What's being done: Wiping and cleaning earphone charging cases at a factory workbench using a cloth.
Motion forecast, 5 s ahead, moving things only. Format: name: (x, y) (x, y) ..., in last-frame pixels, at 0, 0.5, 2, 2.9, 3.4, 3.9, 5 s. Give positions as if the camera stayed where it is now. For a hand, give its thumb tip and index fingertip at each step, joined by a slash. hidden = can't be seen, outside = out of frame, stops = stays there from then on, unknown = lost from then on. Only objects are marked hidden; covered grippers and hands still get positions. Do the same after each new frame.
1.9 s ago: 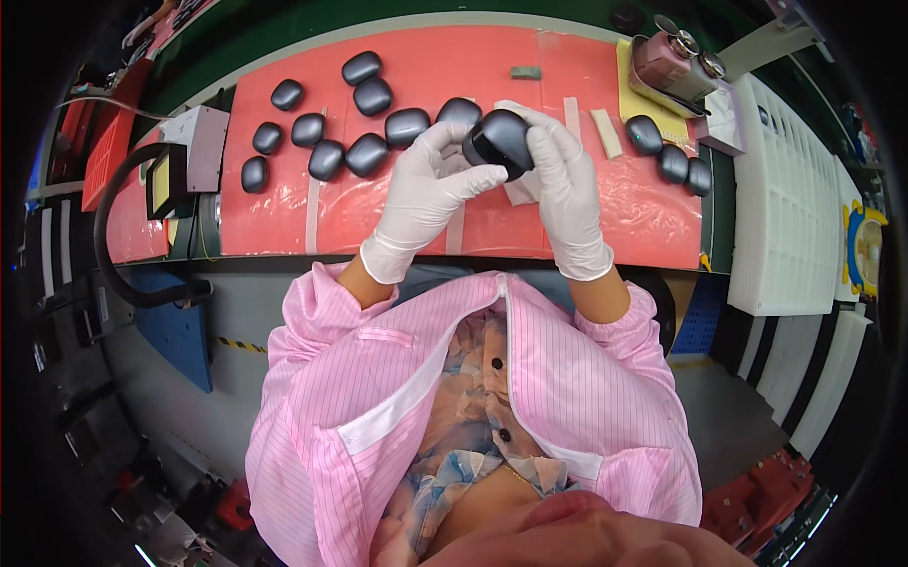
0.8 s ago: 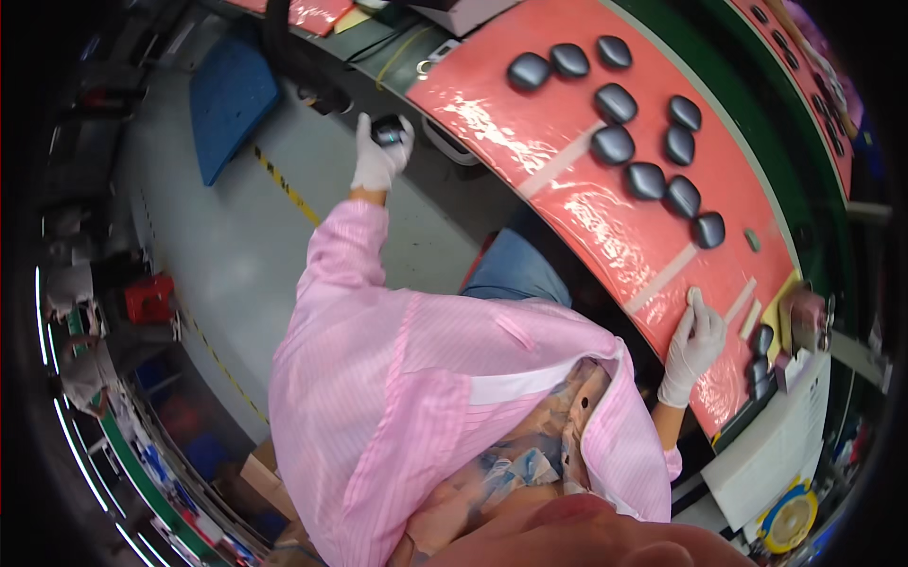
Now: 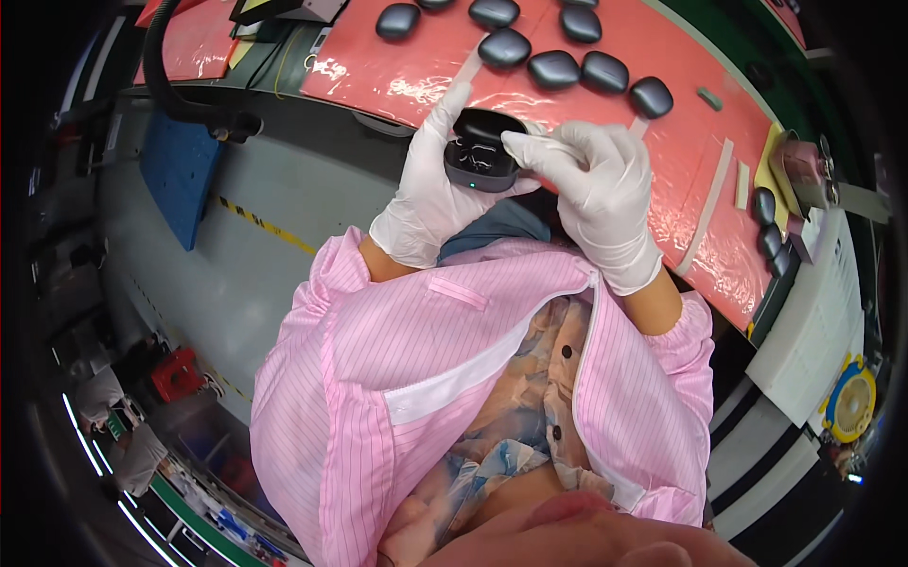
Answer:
dark gray earphone charging case: (482, 152) (535, 175) (550, 162) (566, 149) (545, 146) (557, 150) (560, 168)
white cleaning cloth: (519, 146) (617, 167) (590, 161) (572, 185) (591, 174) (596, 146) (567, 184)
left hand: (436, 85)/(511, 98) (492, 111)/(573, 135) (516, 118)/(578, 129) (561, 157)/(585, 113) (496, 99)/(564, 116) (515, 95)/(579, 116) (528, 104)/(594, 157)
right hand: (550, 170)/(519, 144) (622, 188)/(622, 164) (601, 187)/(592, 164) (575, 195)/(569, 183) (599, 197)/(590, 172) (607, 180)/(593, 158) (589, 202)/(581, 176)

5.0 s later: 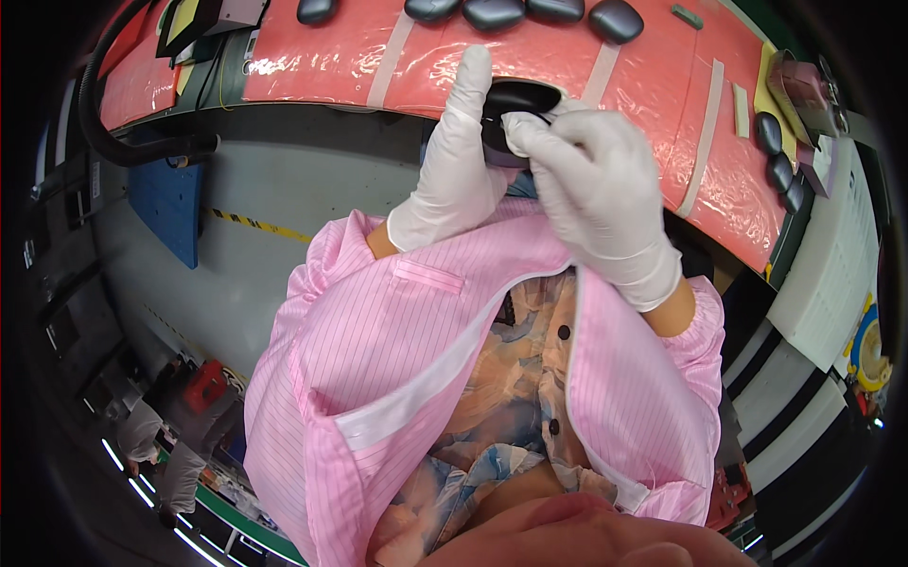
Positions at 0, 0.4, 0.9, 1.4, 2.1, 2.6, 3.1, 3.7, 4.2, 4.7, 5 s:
dark gray earphone charging case: (511, 116) (508, 120) (512, 121) (529, 118) (554, 129) (562, 135) (569, 126) (677, 141) (757, 235) (759, 232) (766, 224)
white cleaning cloth: (519, 133) (525, 120) (622, 93) (606, 68) (664, 108) (664, 108) (588, 135) (656, 98) stops
left hand: (457, 53)/(551, 96) (452, 49)/(554, 95) (455, 46)/(566, 96) (490, 63)/(560, 105) (546, 107)/(595, 121) (553, 90)/(604, 122) (593, 164)/(585, 55) (654, 82)/(651, 31) unknown
right hand: (553, 149)/(535, 121) (562, 147)/(534, 116) (633, 116)/(622, 91) (619, 91)/(597, 74) (600, 167)/(613, 79) (581, 175)/(592, 94) (627, 155)/(613, 128) (667, 153)/(686, 113) (763, 235)/(778, 234) (748, 235)/(780, 226) (757, 228)/(792, 226)

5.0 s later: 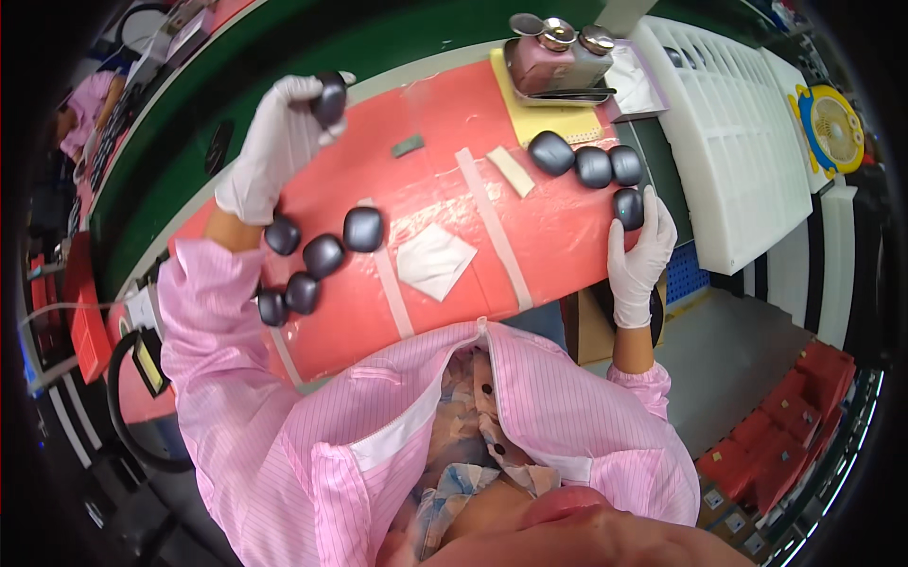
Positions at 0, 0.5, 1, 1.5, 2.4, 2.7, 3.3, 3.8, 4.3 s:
dark gray earphone charging case: (328, 99) (417, 315) (438, 332) (440, 317) (337, 408) (249, 402) (252, 388) (297, 400) (328, 381)
white cleaning cloth: (434, 261) (434, 261) (434, 261) (434, 261) (403, 256) (458, 235) hidden hidden (518, 161)
left hand: (318, 78)/(349, 79) (421, 328)/(404, 283) (438, 351)/(417, 313) (453, 340)/(429, 322) (317, 417)/(356, 373) (237, 411)/(239, 396) (232, 397)/(241, 383) (278, 389)/(295, 384) (292, 364)/(329, 349)
right hand: (622, 223)/(649, 188) (436, 323)/(414, 280) (454, 318)/(428, 299) (458, 329)/(432, 302) (420, 287)/(396, 271) (463, 250)/(441, 239) (438, 244)/(429, 234) (456, 264)/(454, 247) (525, 174)/(508, 154)

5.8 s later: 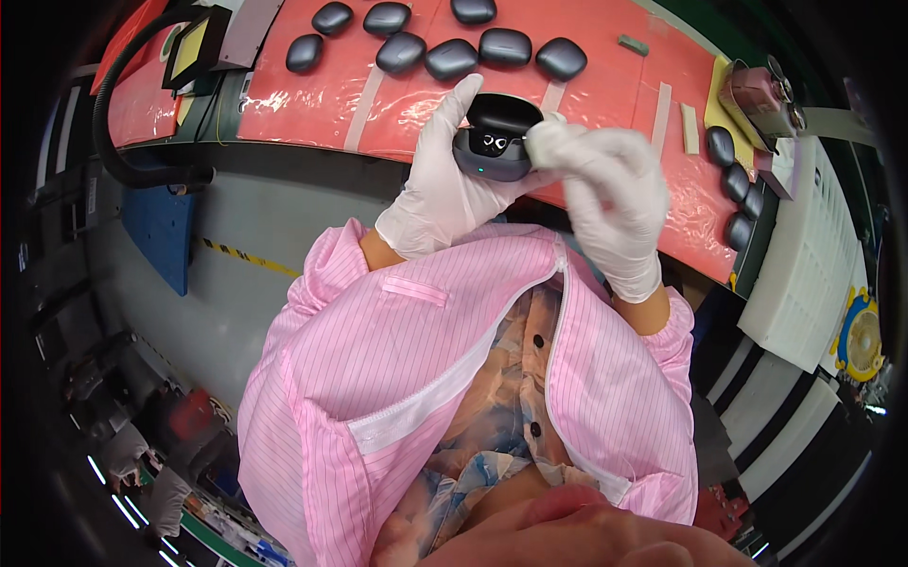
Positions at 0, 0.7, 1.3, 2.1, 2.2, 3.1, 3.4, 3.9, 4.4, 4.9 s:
dark gray earphone charging case: (498, 139) (502, 151) (500, 143) (501, 139) (503, 141) (508, 138) (506, 139) (502, 134) (512, 141) (512, 157)
white cleaning cloth: (546, 145) (553, 145) (572, 145) (551, 156) (553, 156) (529, 158) (530, 156) (501, 159) (517, 158) (591, 176)
left hand: (456, 80)/(541, 108) (460, 126)/(532, 104) (442, 106)/(540, 101) (445, 103)/(528, 94) (442, 99)/(532, 98) (495, 129)/(520, 104) (483, 135)/(518, 105) (452, 105)/(515, 96) (482, 118)/(520, 110) (439, 110)/(547, 113)
right hand: (571, 158)/(554, 137) (564, 169)/(556, 133) (589, 168)/(578, 139) (567, 179)/(555, 152) (573, 177)/(563, 152) (530, 175)/(523, 144) (529, 173)/(522, 143) (520, 184)/(502, 160) (517, 179)/(507, 151) (604, 190)/(592, 157)

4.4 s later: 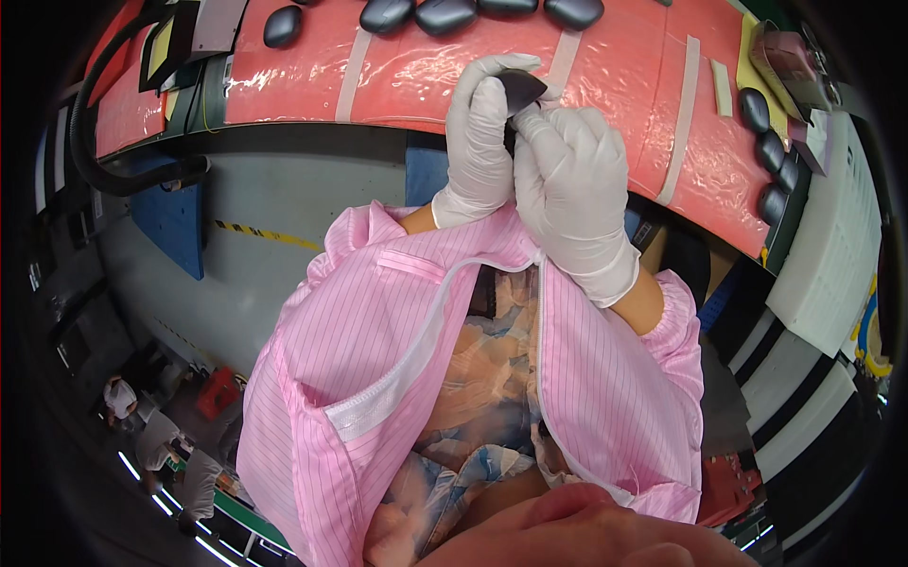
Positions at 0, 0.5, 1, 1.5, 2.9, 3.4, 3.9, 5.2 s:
dark gray earphone charging case: (519, 99) (519, 120) (517, 111) (529, 111) (522, 90) (501, 102) (469, 107) (508, 95)
white cleaning cloth: (526, 119) (610, 139) (504, 140) (541, 138) (512, 123) (531, 141) (486, 220) (510, 122)
left hand: (480, 75)/(526, 63) (422, 70)/(559, 65) (455, 82)/(534, 74) (484, 91)/(542, 72) (455, 46)/(540, 58) (432, 50)/(521, 64) (411, 136)/(493, 44) (432, 51)/(536, 48)
right hand: (528, 143)/(513, 111) (632, 157)/(616, 117) (524, 161)/(508, 135) (531, 161)/(522, 133) (541, 160)/(506, 122) (561, 158)/(540, 135) (512, 223)/(496, 213) (556, 144)/(524, 125)

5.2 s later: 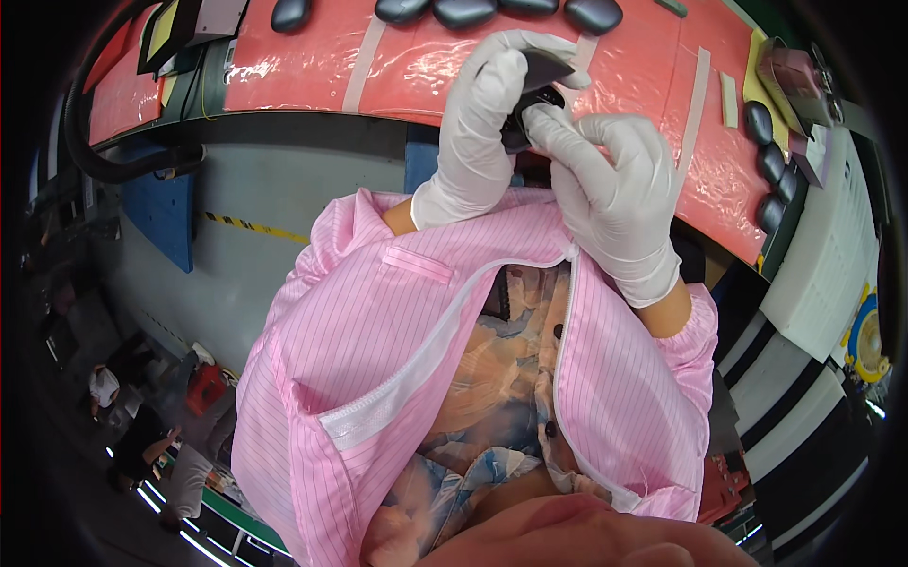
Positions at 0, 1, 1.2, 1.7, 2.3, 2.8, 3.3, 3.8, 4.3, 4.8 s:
dark gray earphone charging case: (539, 96) (532, 106) (535, 110) (541, 126) (542, 111) (545, 112) (539, 93) (542, 99) (541, 107) (537, 106)
white cleaning cloth: (541, 123) (569, 136) (634, 134) (604, 115) (656, 119) (666, 132) stops
small beige strip: (729, 101) (729, 101) (729, 101) (729, 101) (729, 101) (693, 83) (512, 112) (515, 119) (524, 139) (519, 132)
left hand: (473, 44)/(566, 52) (483, 38)/(566, 77) (465, 20)/(577, 45) (499, 48)/(568, 100) (515, 49)/(573, 92) (497, 51)/(570, 101) (472, 47)/(558, 96) (478, 51)/(560, 97) (490, 48)/(554, 105) (490, 54)/(557, 105)
right hand: (577, 148)/(549, 127) (583, 153)/(563, 132) (637, 146)/(630, 119) (607, 138)/(594, 106) (676, 133)/(670, 113) (695, 88)/(693, 77) (536, 134)/(525, 112) (531, 131)/(522, 112) (539, 147)/(531, 129) (533, 142)/(524, 124)

